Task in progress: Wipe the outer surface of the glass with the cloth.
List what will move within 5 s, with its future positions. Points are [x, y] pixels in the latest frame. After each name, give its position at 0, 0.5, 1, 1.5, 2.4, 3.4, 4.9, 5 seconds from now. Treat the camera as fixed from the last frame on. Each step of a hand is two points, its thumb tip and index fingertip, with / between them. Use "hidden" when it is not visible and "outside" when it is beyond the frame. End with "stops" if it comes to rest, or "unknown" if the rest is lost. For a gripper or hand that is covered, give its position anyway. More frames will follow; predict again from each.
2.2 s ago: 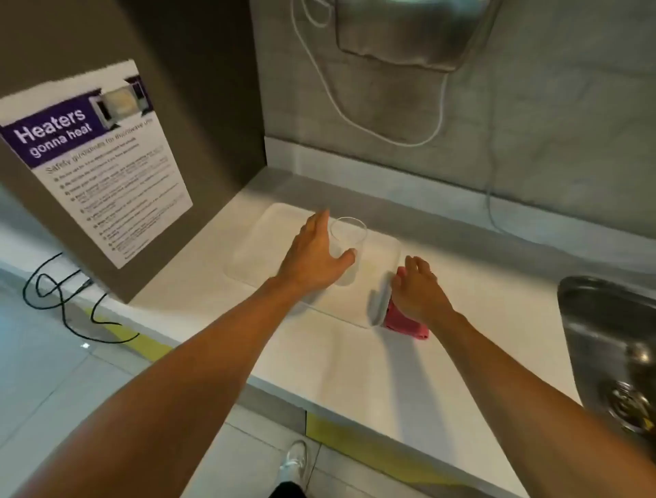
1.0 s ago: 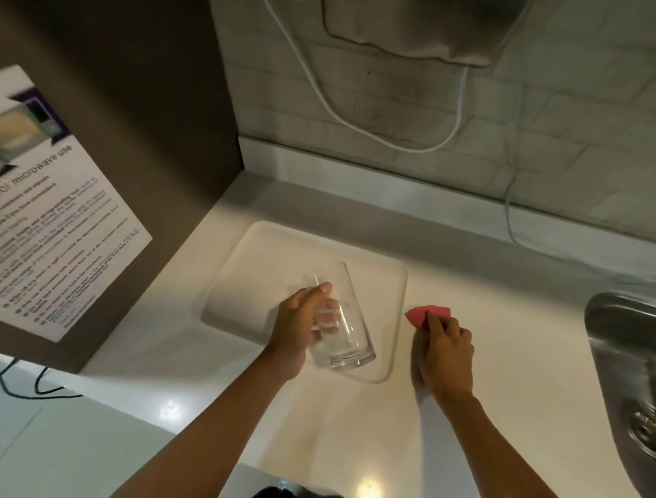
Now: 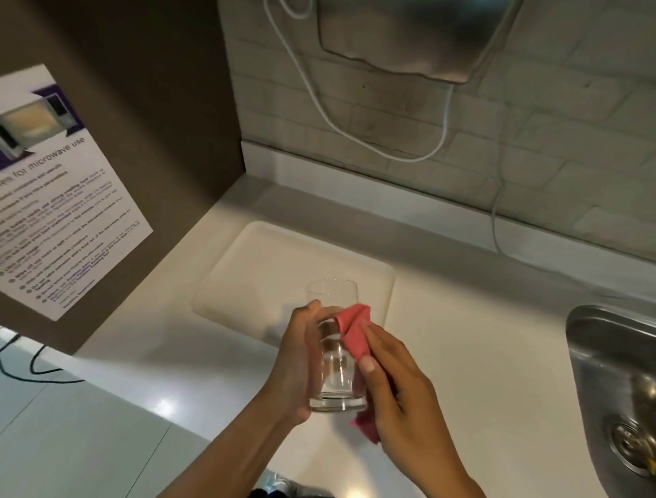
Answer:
clear drinking glass: [335, 346] [342, 370] [337, 362] [339, 364] [326, 349] [326, 337] [332, 361] [337, 368]
pink cloth: [359, 349] [358, 323] [354, 322] [354, 314] [336, 333] [337, 362] [350, 333] [363, 322]
left hand: [320, 304]/[355, 316] [320, 319]/[357, 324] [315, 314]/[350, 311] [316, 313]/[353, 317] [299, 308]/[341, 310] [299, 302]/[339, 312] [320, 314]/[351, 330] [316, 316]/[353, 329]
right hand: [364, 355]/[358, 320] [366, 329]/[363, 295] [355, 336]/[358, 299] [357, 321]/[362, 283] [338, 348]/[340, 302] [346, 376]/[345, 330] [355, 340]/[362, 295] [364, 325]/[369, 289]

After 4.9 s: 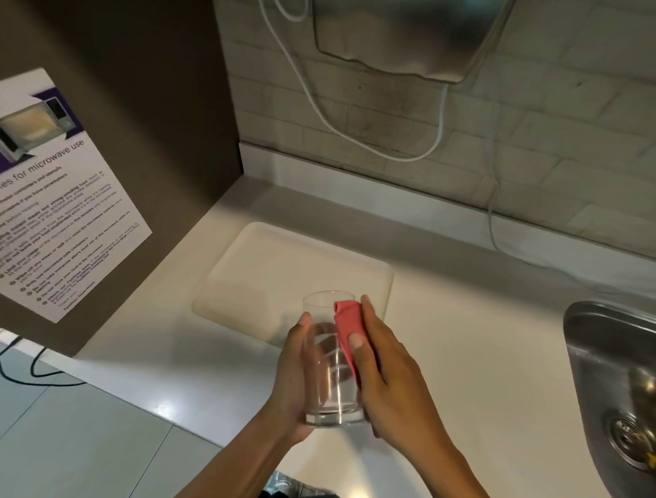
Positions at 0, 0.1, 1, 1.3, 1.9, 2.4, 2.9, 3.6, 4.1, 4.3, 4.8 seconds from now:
clear drinking glass: [332, 358] [337, 365] [331, 371] [329, 371] [326, 361] [326, 346] [315, 336] [313, 335] [313, 337] [329, 358] [321, 353]
pink cloth: [350, 330] [362, 318] [352, 329] [343, 328] [335, 324] [341, 342] [329, 353] [330, 347] [324, 351] [342, 318] [322, 328]
left hand: [319, 312]/[350, 328] [316, 315]/[353, 327] [305, 312]/[347, 316] [302, 314]/[344, 314] [299, 310]/[344, 315] [296, 301]/[338, 317] [284, 294]/[325, 310] [281, 297]/[326, 313] [301, 297]/[324, 313] [311, 308]/[348, 322] [305, 307]/[340, 303]
right hand: [355, 336]/[361, 293] [363, 322]/[367, 287] [357, 333]/[354, 297] [349, 330]/[348, 294] [344, 333]/[345, 293] [351, 347]/[345, 309] [341, 362]/[336, 318] [342, 356]/[335, 319] [338, 370]/[336, 319] [351, 321]/[348, 288] [330, 346]/[336, 296]

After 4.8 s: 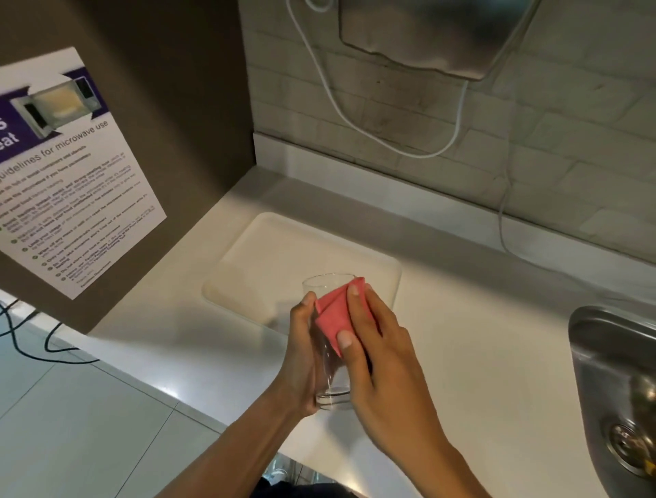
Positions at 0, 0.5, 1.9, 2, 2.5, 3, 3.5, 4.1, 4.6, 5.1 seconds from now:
clear drinking glass: [332, 341] [337, 350] [330, 328] [328, 327] [329, 322] [322, 318] [319, 317] [322, 323] [329, 326] [336, 325]
pink cloth: [337, 314] [342, 299] [340, 320] [340, 334] [339, 320] [340, 334] [326, 332] [335, 334] [350, 337] [347, 335]
left hand: [319, 294]/[352, 293] [323, 301]/[361, 309] [307, 286]/[353, 304] [307, 284]/[347, 309] [307, 280]/[354, 303] [302, 277]/[340, 303] [297, 276]/[336, 302] [300, 283]/[340, 311] [304, 285]/[344, 311] [324, 287]/[340, 306]
right hand: [345, 332]/[352, 284] [353, 310]/[355, 273] [352, 333]/[349, 295] [351, 344]/[348, 304] [351, 335]/[348, 293] [350, 342]/[346, 301] [334, 353]/[330, 309] [344, 352]/[339, 311] [354, 346]/[352, 308] [357, 351]/[353, 303]

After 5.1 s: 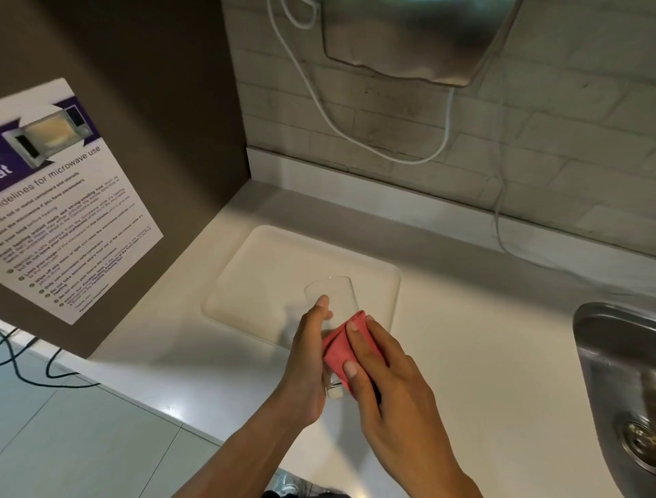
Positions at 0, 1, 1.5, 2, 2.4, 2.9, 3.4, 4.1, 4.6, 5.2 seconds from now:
clear drinking glass: [335, 337] [345, 364] [337, 360] [342, 353] [335, 348] [335, 343] [335, 344] [322, 330] [321, 328] [334, 321]
pink cloth: [345, 349] [356, 316] [337, 323] [344, 311] [340, 321] [339, 333] [339, 324] [341, 346] [330, 334] [349, 343]
left hand: [322, 299]/[339, 317] [318, 309]/[355, 316] [318, 310]/[353, 313] [312, 306]/[351, 310] [309, 306]/[353, 314] [307, 302]/[348, 309] [308, 305]/[352, 310] [299, 295]/[332, 312] [298, 293]/[333, 312] [305, 289]/[336, 313]
right hand: [356, 365]/[350, 316] [366, 327]/[365, 289] [349, 346]/[346, 299] [357, 327]/[356, 285] [353, 340]/[352, 295] [353, 358]/[345, 312] [351, 341]/[348, 297] [351, 357]/[342, 318] [342, 350]/[330, 314] [356, 362]/[354, 319]

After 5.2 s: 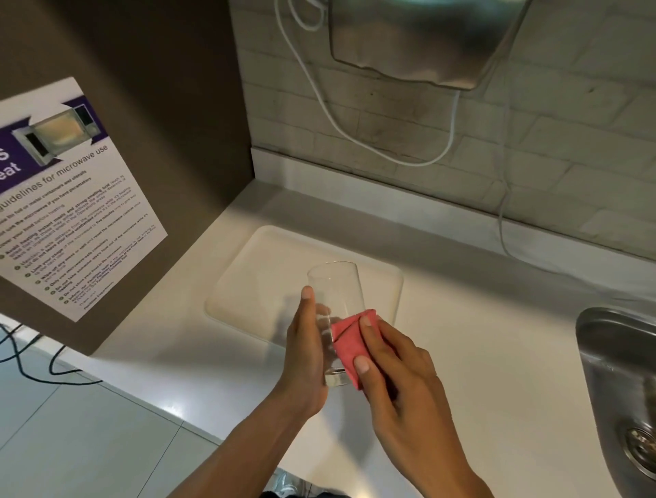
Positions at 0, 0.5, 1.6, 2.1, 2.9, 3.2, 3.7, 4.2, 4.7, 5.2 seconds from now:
clear drinking glass: [337, 322] [349, 346] [348, 346] [325, 321] [321, 312] [333, 321] [320, 318] [330, 334] [334, 336] [331, 331]
pink cloth: [353, 344] [359, 304] [361, 313] [333, 332] [347, 344] [347, 303] [327, 334] [332, 337] [329, 315] [344, 315]
left hand: [308, 290]/[338, 314] [328, 301]/[369, 313] [322, 300]/[365, 310] [317, 285]/[356, 310] [306, 275]/[349, 303] [316, 283]/[360, 294] [309, 284]/[356, 307] [328, 291]/[360, 307] [330, 300]/[359, 306] [320, 295]/[354, 298]
right hand: [360, 363]/[357, 321] [369, 317]/[371, 280] [369, 326]/[368, 287] [344, 357]/[342, 310] [355, 339]/[346, 304] [361, 307]/[351, 278] [341, 341]/[330, 302] [344, 339]/[330, 300] [340, 320]/[329, 289] [344, 316]/[336, 274]

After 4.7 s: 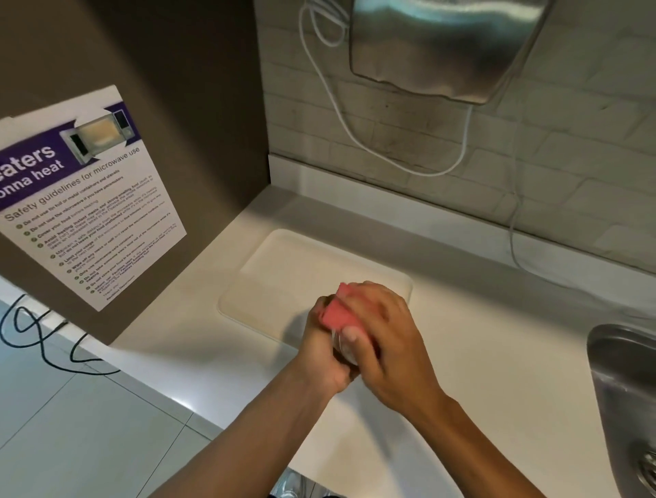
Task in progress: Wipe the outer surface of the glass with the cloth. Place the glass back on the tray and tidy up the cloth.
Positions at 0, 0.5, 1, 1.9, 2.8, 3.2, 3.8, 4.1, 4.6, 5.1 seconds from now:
clear drinking glass: [342, 337] [340, 330] [340, 333] [342, 337] [345, 318] [335, 286] [355, 288] [355, 293] [392, 284] [392, 284]
pink cloth: [339, 313] [354, 314] [335, 316] [352, 323] [389, 334] [419, 334] [443, 351] [440, 353] [442, 354] [435, 336]
left hand: [340, 302]/[368, 308] [331, 296]/[364, 300] [329, 293]/[360, 303] [334, 307]/[368, 307] [335, 285]/[326, 289] [344, 270]/[298, 239] [373, 292]/[339, 259] [374, 302]/[336, 267] [421, 297]/[426, 254] [416, 319]/[427, 310]
right hand: [350, 318]/[340, 289] [354, 315]/[348, 275] [341, 329]/[337, 287] [362, 325]/[353, 287] [403, 296]/[369, 293] [416, 309]/[395, 286] [449, 308]/[426, 294] [455, 317]/[414, 305] [451, 330]/[414, 327] [452, 319]/[457, 285]

